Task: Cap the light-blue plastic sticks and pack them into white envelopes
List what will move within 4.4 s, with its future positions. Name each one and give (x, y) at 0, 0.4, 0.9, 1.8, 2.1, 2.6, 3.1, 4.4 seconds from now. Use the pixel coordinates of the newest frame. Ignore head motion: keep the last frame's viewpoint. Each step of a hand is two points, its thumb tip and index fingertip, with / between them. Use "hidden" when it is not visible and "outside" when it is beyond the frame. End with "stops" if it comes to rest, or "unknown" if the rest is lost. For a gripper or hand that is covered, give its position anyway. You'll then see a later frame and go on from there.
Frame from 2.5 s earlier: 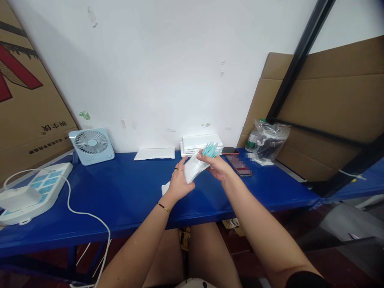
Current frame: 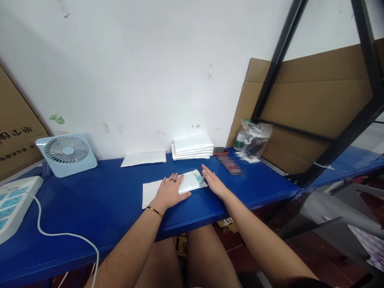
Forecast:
white padded envelope: (174, 187) (174, 187) (169, 188) (166, 189) (166, 190) (174, 200) (173, 198) (171, 194)
left hand: (190, 193)/(183, 175) (190, 194)/(183, 174) (190, 194)/(183, 174) (189, 194)/(183, 174) (191, 193)/(195, 184) (172, 241)/(179, 227) (169, 220)/(166, 226) (175, 221)/(176, 220)
right hand: (203, 171)/(200, 167) (199, 165)/(192, 166) (197, 164)/(192, 163) (197, 164)/(191, 164) (202, 178)/(191, 172) (196, 224)/(192, 223) (188, 209)/(190, 213) (181, 222)/(180, 216)

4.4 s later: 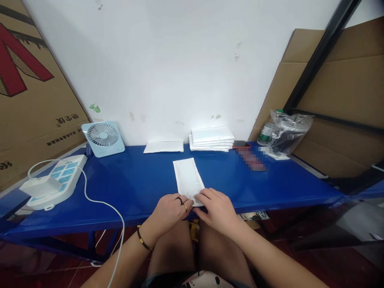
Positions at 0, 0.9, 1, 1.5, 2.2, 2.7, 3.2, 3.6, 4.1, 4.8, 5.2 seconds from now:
white padded envelope: (188, 180) (164, 142) stops
white padded envelope: (212, 134) (212, 134) (212, 134) (207, 134) (189, 160) (179, 150) (156, 134) (165, 131) (140, 169) stops
bunch of light-blue plastic sticks: hidden hidden hidden hidden hidden (208, 169) (198, 170) (195, 173) (202, 173) stops
light-blue plastic stick: hidden hidden hidden hidden hidden hidden hidden hidden (193, 170) (198, 160) (200, 158)
left hand: (191, 206)/(192, 204) (165, 187)/(163, 175) (166, 187)/(163, 175) (185, 174)/(179, 165) (180, 144)/(171, 137) (173, 131)/(160, 122) (159, 114)/(144, 98) (174, 140)/(168, 119) (188, 167)/(187, 165) (197, 163)/(195, 161) (197, 167)/(194, 166)
right hand: (197, 207)/(196, 202) (184, 140)/(184, 134) (193, 139)/(191, 133) (214, 134)/(212, 134) (208, 187)/(202, 158) (203, 179)/(200, 165) (203, 178)/(199, 168) (202, 180)/(196, 169) (207, 164)/(207, 164) (215, 165)/(215, 164) (214, 165)/(215, 164)

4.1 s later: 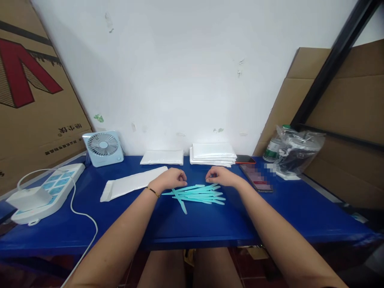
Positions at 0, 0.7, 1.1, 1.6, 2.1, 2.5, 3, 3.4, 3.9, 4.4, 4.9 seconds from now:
light-blue plastic stick: (191, 187) (196, 176) (199, 175) (199, 175) (199, 175) (199, 175) (199, 175) (199, 175) (199, 175) hidden hidden
light-blue plastic stick: hidden hidden hidden (201, 187) (198, 181) (199, 180) hidden hidden hidden hidden hidden
light-blue plastic stick: hidden hidden hidden hidden hidden hidden hidden (204, 189) (197, 182) hidden hidden
left hand: (185, 185)/(185, 181) (196, 179)/(194, 177) (195, 183)/(193, 182) (200, 184)/(195, 185) (192, 181)/(189, 181) (196, 190)/(192, 190) (193, 181)/(190, 182) (201, 190)/(196, 190) (191, 181)/(188, 182) (195, 187)/(193, 188) (195, 188)/(191, 187)
right hand: (206, 181)/(206, 181) (215, 183)/(215, 181) (214, 183)/(216, 180) (216, 188)/(217, 185) (214, 182)/(214, 180) (208, 189)/(208, 187) (218, 186)/(218, 182) (218, 192)/(219, 189) (219, 184)/(221, 181) (215, 189)/(216, 187) (211, 194)/(211, 190)

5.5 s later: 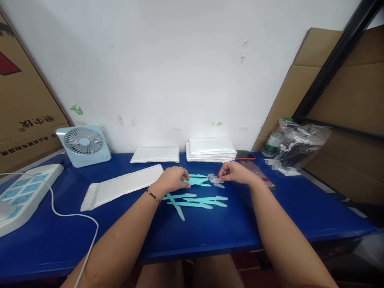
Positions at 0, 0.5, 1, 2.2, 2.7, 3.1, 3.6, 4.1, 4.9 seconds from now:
light-blue plastic stick: (177, 207) (177, 207) (177, 207) (177, 207) (177, 207) (177, 207) (189, 176) (188, 167) (190, 169)
light-blue plastic stick: hidden (195, 209) (195, 209) (195, 209) (203, 194) (195, 190) hidden hidden hidden
small clear plastic cap: hidden hidden hidden hidden hidden hidden (209, 173) (212, 162) (209, 164)
left hand: (191, 187)/(187, 185) (194, 190)/(190, 190) (201, 194)/(195, 190) (191, 188)/(187, 185) (201, 194)/(196, 195) (180, 200)/(183, 193) (185, 185)/(187, 184) (187, 171)/(186, 174) (189, 171)/(189, 173)
right hand: (220, 181)/(221, 178) (206, 189)/(207, 189) (223, 194)/(223, 189) (218, 185)/(220, 182) (216, 197)/(216, 195) (218, 176)/(218, 177) (211, 178)/(206, 172) (218, 164)/(215, 163) (214, 164)/(212, 163)

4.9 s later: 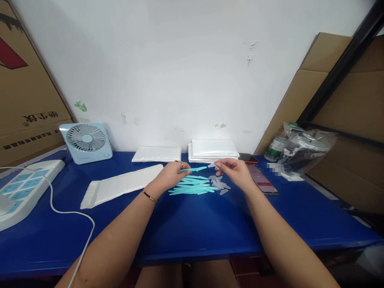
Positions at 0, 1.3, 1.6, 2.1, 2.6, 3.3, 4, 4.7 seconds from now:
light-blue plastic stick: hidden hidden hidden (193, 176) (195, 174) (198, 173) (202, 174) (202, 174)
small clear plastic cap: hidden hidden hidden (213, 177) (211, 169) (209, 171) hidden hidden
left hand: (191, 172)/(191, 173) (203, 202)/(198, 182) (196, 183)/(193, 181) (186, 177)/(186, 179) (187, 173)/(186, 175) (191, 175)/(189, 174) (190, 181)/(189, 183) (189, 179)/(189, 181)
right hand: (217, 166)/(215, 165) (212, 171)/(209, 171) (214, 176)/(213, 175) (216, 178)/(215, 178) (215, 172)/(216, 168) (210, 175)/(211, 172) (214, 181)/(214, 181) (213, 178)/(213, 177)

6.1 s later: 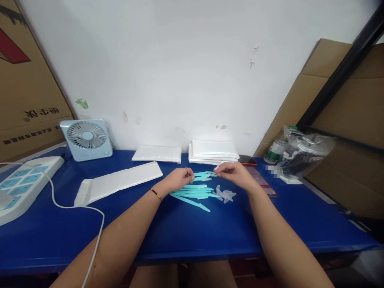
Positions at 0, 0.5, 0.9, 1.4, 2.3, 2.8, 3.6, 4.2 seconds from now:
left hand: (196, 177)/(194, 181) (198, 176)/(194, 179) (195, 177)/(192, 176) (189, 185)/(187, 186) (191, 179)/(189, 182) (193, 179)/(193, 176) (190, 172)/(189, 176) (193, 174)/(191, 175)
right hand: (218, 175)/(216, 173) (216, 175)/(215, 175) (215, 174)/(213, 174) (219, 191)/(218, 188) (213, 178)/(212, 178) (211, 178)/(210, 176) (217, 173)/(216, 173) (214, 174)/(211, 175)

